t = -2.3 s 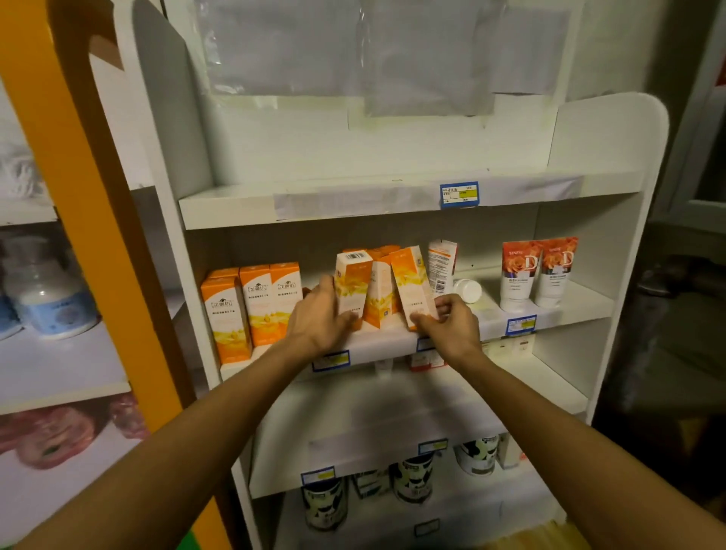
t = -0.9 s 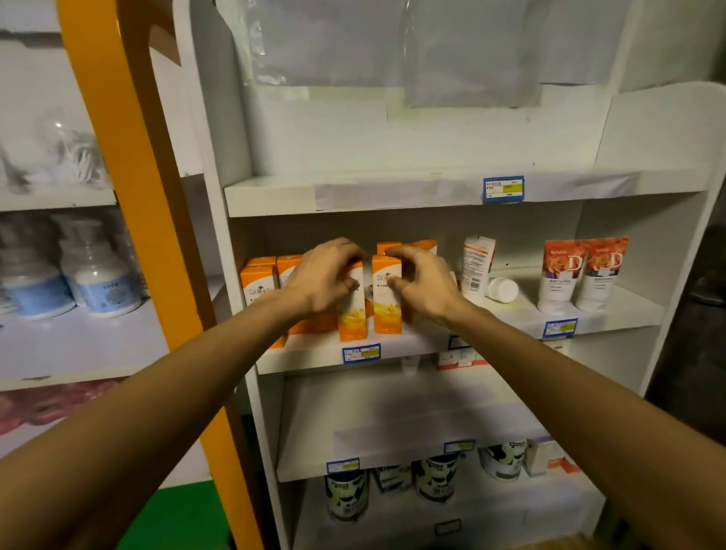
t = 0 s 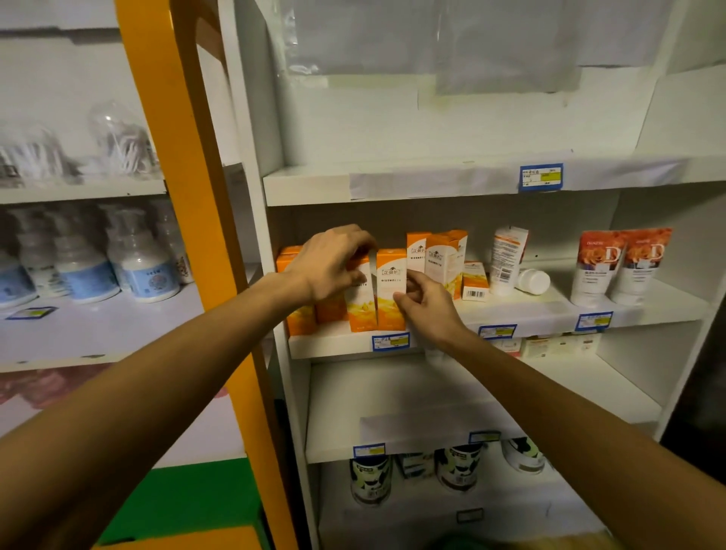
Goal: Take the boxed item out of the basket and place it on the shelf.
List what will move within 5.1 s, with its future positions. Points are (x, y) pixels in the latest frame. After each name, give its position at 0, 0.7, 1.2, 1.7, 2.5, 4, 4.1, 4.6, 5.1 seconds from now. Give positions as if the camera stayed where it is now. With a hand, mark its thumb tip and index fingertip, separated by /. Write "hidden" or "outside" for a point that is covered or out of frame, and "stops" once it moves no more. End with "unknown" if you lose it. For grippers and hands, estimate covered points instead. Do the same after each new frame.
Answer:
orange and white carton: (361, 295) (329, 296) stops
orange and white carton: (391, 289) (360, 292) stops
orange and white carton: (417, 261) (417, 261) (417, 261) (417, 261) (426, 263) (390, 281) (385, 280) (387, 244) (382, 244)
orange and white carton: (441, 266) (441, 266) (441, 266) (441, 266) (440, 274) (412, 287) (409, 288) (387, 287) (384, 287)
left hand: (367, 274)/(375, 242) (334, 272)/(340, 245) (337, 271)/(324, 232) (339, 274)/(323, 241) (422, 259)/(411, 231) (385, 254)/(382, 246) (381, 252)/(381, 245) (391, 240)/(379, 239) (391, 268)/(379, 235)
right hand: (398, 292)/(400, 270) (362, 299)/(364, 282) (353, 303)/(363, 285) (352, 308)/(361, 287) (453, 248)/(467, 230) (419, 267)/(425, 251) (417, 267)/(422, 252) (388, 288)/(388, 270) (413, 310)/(411, 286)

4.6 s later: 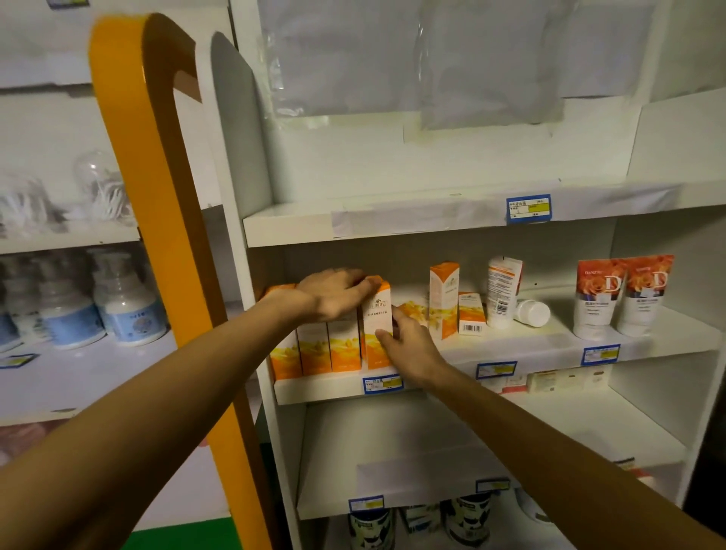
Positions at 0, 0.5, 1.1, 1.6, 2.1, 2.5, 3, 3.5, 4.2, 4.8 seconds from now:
orange and white carton: (444, 299) (444, 299) (444, 299) (444, 299) (444, 299) (461, 293) (453, 294) (460, 293) (476, 295) (480, 293)
orange and white carton: (412, 313) (412, 313) (408, 313) (405, 312) (419, 307) (425, 306) hidden hidden (440, 311) (445, 309)
left hand: (377, 276)/(367, 275) (379, 305)/(367, 270) (441, 309)/(436, 279) (455, 338)/(420, 292) (452, 324)/(413, 300) (455, 321)/(424, 303) (448, 316)/(429, 309) (455, 317)/(437, 309) (439, 319)/(419, 304) (440, 307)/(430, 328)
right hand: (377, 326)/(377, 306) (406, 348)/(403, 322) (456, 328)/(456, 318) (464, 329)/(466, 306) (447, 316)/(447, 302) (451, 308)/(445, 294) (453, 314)/(458, 303) (459, 306)/(458, 295) (454, 304)/(462, 294) (456, 303)/(469, 293)

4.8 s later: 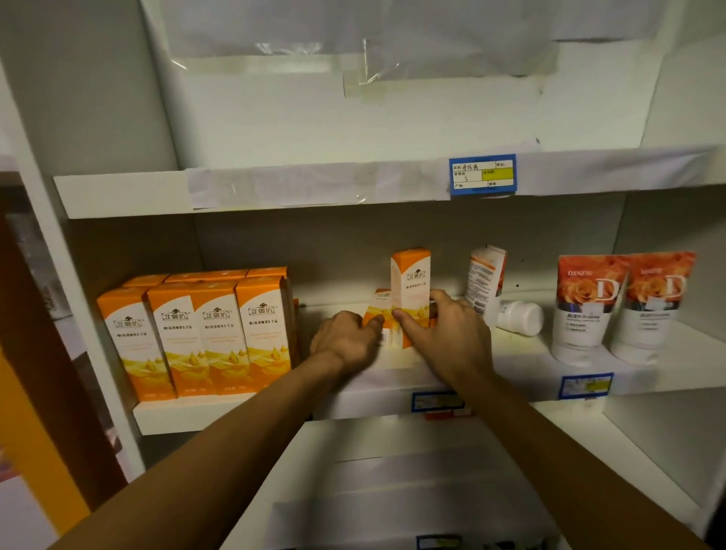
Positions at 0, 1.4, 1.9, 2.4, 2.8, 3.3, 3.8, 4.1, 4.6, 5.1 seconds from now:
orange and white carton: (411, 297) (393, 308) (403, 307) (409, 302) (414, 300) (416, 299) (414, 297) (416, 297) (425, 295) (432, 308)
orange and white carton: (381, 315) (363, 296) (388, 291) stops
orange and white carton: hidden hidden hidden hidden hidden (333, 303) (351, 305) (356, 295) stops
left hand: (382, 312)/(372, 337) (372, 332)/(372, 310) (373, 337)/(351, 320) (369, 329)/(340, 311) (361, 324)/(328, 301) (368, 328)/(346, 297) (363, 322)/(346, 300) (374, 310)/(347, 278) (372, 311)/(338, 274) (379, 314)/(347, 279)
right hand: (397, 307)/(420, 295) (370, 325)/(386, 291) (380, 323)/(395, 291) (384, 312)/(408, 287) (392, 309)/(417, 285) (394, 309)/(418, 284) (390, 305)/(417, 286) (387, 289)/(420, 278) (397, 284)/(416, 280) (404, 303)/(415, 285)

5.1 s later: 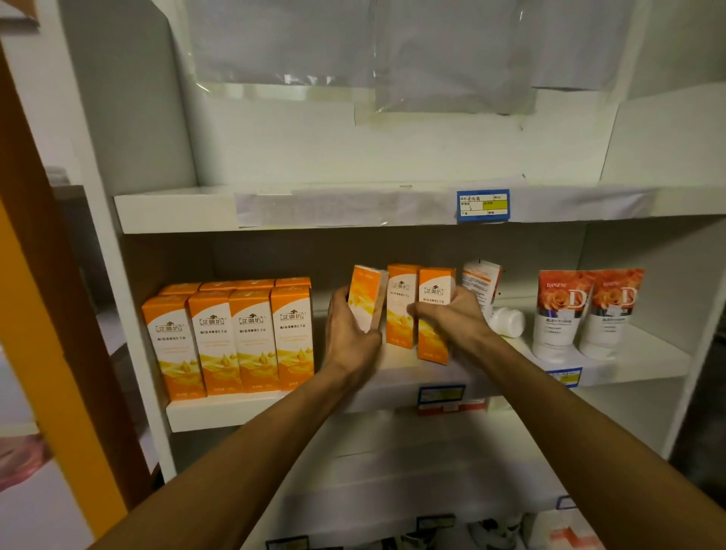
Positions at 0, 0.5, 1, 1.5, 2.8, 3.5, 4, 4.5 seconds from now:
orange and white carton: (434, 314) (437, 315) (433, 314) (436, 314) (361, 333) (320, 338) (300, 336) (302, 337)
orange and white carton: (365, 299) (385, 329) (381, 339) (387, 315) (342, 320) (329, 318) (334, 278) (336, 279)
left hand: (387, 319)/(358, 288) (382, 349)/(385, 311) (387, 328)/(336, 308) (382, 306)/(370, 264) (339, 285)/(349, 272) (324, 275)/(338, 272) (317, 269)/(326, 275) (322, 269)/(320, 268)
right hand: (409, 310)/(418, 294) (430, 312)/(429, 295) (424, 314)/(425, 297) (432, 317)/(436, 297) (374, 327)/(374, 307) (348, 331)/(345, 314) (333, 343)/(334, 322) (334, 341)/(334, 323)

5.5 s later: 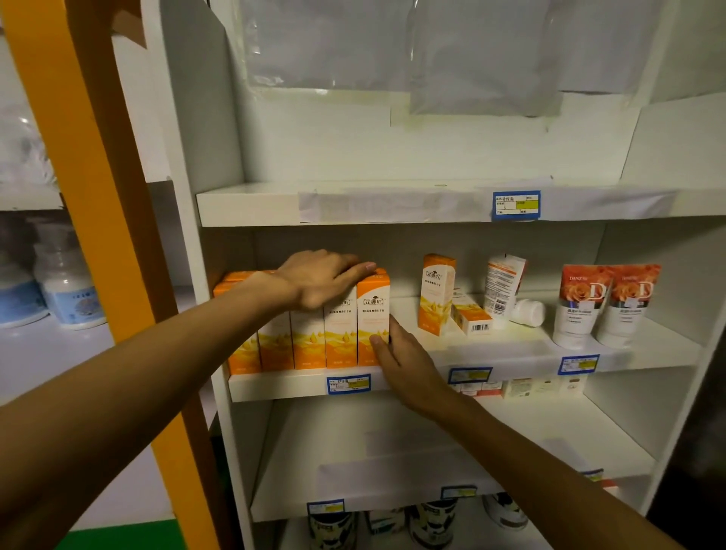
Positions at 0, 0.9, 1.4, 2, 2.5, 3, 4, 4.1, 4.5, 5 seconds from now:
orange and white carton: (373, 320) (389, 315) stops
orange and white carton: (379, 272) (364, 270) stops
orange and white carton: (470, 314) (472, 311) (468, 313) (476, 313) (473, 313) (472, 310) (465, 305) (466, 305) (463, 302) (450, 308)
left hand: (373, 264)/(365, 273) (454, 305)/(439, 243) (443, 303)/(438, 247) (481, 317)/(457, 255) (450, 320)/(421, 294) (452, 318)/(426, 299) (439, 322)/(433, 298) (438, 324)/(432, 299) (444, 338)/(429, 296) (436, 361)/(433, 301)
right hand: (370, 334)/(374, 315) (469, 325)/(473, 307) (463, 326)/(470, 314) (470, 323)/(478, 318) (465, 313)/(481, 314) (455, 322)/(480, 321) (438, 339)/(459, 310) (438, 338)/(454, 311) (441, 322)/(447, 306) (431, 324)/(434, 308)

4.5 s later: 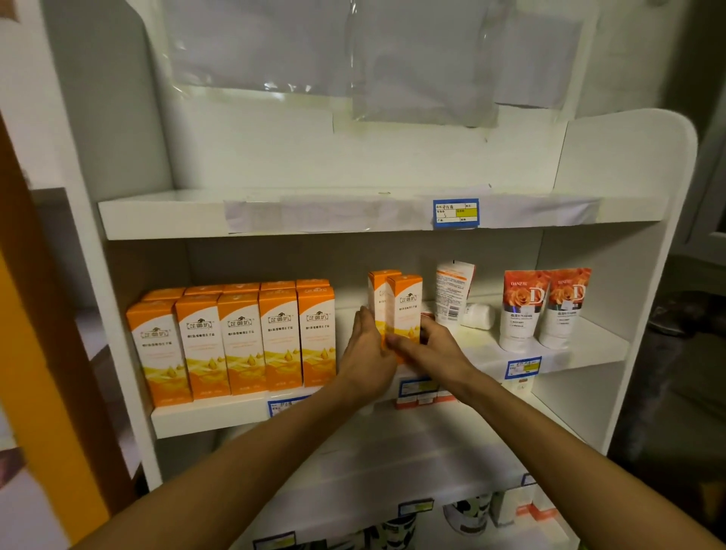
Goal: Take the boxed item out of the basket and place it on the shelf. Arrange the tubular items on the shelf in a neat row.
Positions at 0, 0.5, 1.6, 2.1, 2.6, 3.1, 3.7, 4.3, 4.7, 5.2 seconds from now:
orange and white carton: (382, 304) (376, 308) (363, 317) (347, 281) (352, 281) (347, 281) stops
orange and white carton: (406, 314) (392, 321) (376, 332) (349, 336) (350, 335) (360, 341) stops
white and orange tube: (451, 295) (451, 295) (451, 295) (451, 295) (451, 295) (451, 295) (451, 295) (453, 293) (445, 299) (439, 303)
white-capped tube: (476, 315) (476, 315) (476, 315) (476, 315) (476, 315) (476, 315) (476, 315) (472, 311) (467, 315) (466, 328)
left hand: (393, 350)/(378, 306) (385, 375)/(381, 312) (343, 313)/(327, 257) (330, 317)/(319, 273) (346, 310)/(342, 272) (398, 310)/(390, 257) (449, 340)/(428, 310) (468, 317)/(437, 296) (458, 324)/(438, 305) (452, 330)/(430, 309)
right hand: (390, 333)/(396, 316) (379, 337)/(383, 319) (381, 344)/(377, 324) (351, 350)/(347, 327) (352, 352)/(348, 327) (436, 349)/(437, 316) (471, 341)/(477, 310) (473, 324)/(479, 305) (468, 319)/(479, 302) (459, 330)/(476, 319)

